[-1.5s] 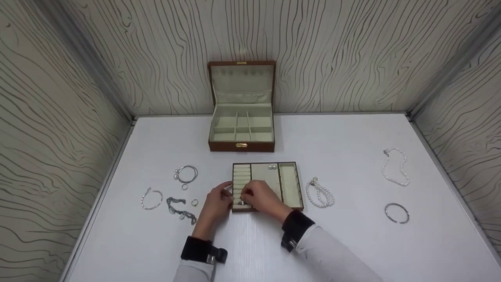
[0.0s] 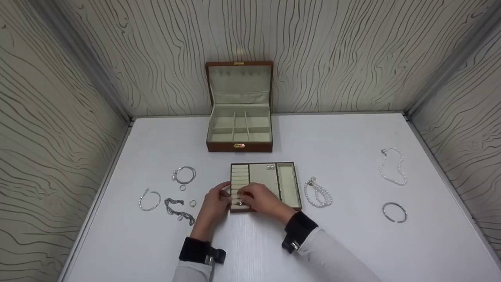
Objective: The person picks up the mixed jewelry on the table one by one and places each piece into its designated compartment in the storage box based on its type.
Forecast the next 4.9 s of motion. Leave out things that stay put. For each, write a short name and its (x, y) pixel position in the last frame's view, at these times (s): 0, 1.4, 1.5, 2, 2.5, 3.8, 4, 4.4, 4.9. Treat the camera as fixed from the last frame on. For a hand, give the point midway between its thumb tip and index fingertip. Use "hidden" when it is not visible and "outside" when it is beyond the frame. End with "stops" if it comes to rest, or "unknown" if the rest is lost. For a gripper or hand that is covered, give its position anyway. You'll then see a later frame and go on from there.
small silver ring: (193, 204) (193, 204) (193, 204) (193, 204) (193, 204) hidden hidden (215, 195) (234, 191)
left hand: (236, 197) (237, 197) (237, 196) (236, 197) (235, 196) (201, 212) (203, 210) (221, 203) (240, 199)
right hand: (246, 202) (308, 186) (307, 187) stops

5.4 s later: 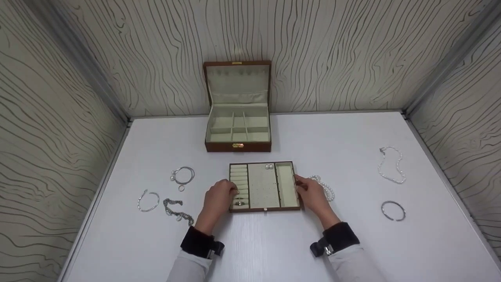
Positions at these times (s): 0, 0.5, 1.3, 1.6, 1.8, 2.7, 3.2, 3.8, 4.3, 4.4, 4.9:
left hand: (244, 199) (247, 199) (245, 199) (246, 199) (246, 200) (206, 194) (186, 195) (190, 195) (189, 198) stops

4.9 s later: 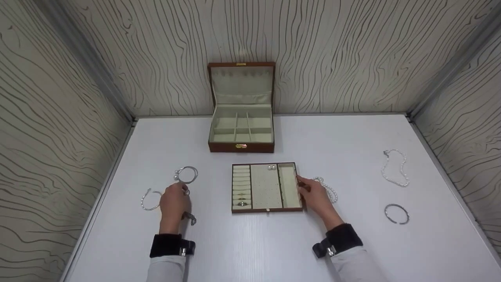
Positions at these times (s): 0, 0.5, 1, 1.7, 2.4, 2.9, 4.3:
small silver ring: (187, 192) (190, 186) (211, 180) (235, 185) (241, 188) stops
left hand: (193, 199) (197, 195) (216, 188) (241, 191) (248, 195) stops

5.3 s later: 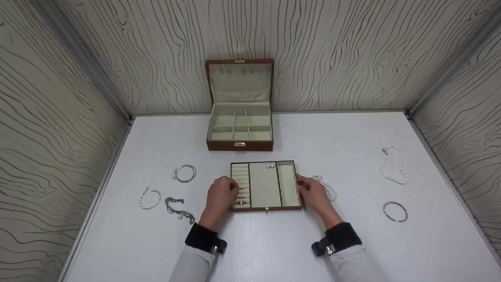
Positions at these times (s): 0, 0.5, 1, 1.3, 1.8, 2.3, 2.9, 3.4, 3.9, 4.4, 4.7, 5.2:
brown jewelry tray with cream lining: (265, 186) (265, 186) (265, 186) (270, 186) (283, 182) (298, 177) (307, 174) stops
left hand: (244, 195) (238, 200) (239, 213) (245, 210) (260, 206) (276, 202) (285, 196) (259, 170) (242, 153) (240, 152) (239, 156) (234, 156)
right hand: (303, 187) (303, 188) (305, 199) (311, 201) (324, 200) (339, 197) (348, 194) (324, 181) (286, 171) (276, 165) stops

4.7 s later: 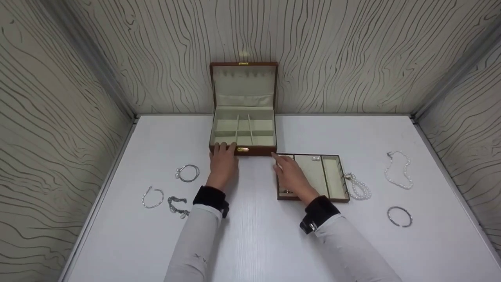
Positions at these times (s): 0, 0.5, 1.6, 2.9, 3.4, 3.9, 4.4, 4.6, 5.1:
brown lidded jewelry box: (243, 126) (242, 128) (239, 145) (240, 168) stops
left hand: (242, 157) (238, 157) (231, 171) (210, 189) (207, 188) (193, 181) (198, 178) (198, 179) (196, 183)
right hand: (279, 165) (279, 168) (278, 161) (282, 190) (282, 185) stops

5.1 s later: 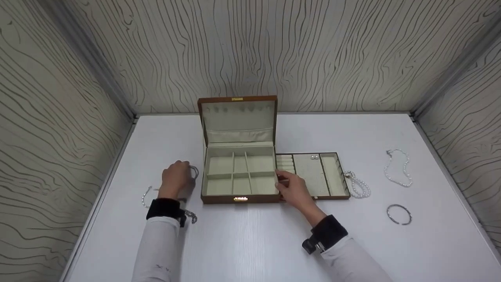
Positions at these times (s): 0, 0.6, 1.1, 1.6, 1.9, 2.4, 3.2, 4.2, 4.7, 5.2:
silver bangle with bell charms: (189, 172) (187, 170) (197, 162) (218, 164) (222, 160) (222, 160) (222, 165) stops
left hand: (196, 183) (194, 175) (209, 167) (232, 168) (234, 165) (233, 164) (234, 169) (233, 174) (217, 179) (167, 196)

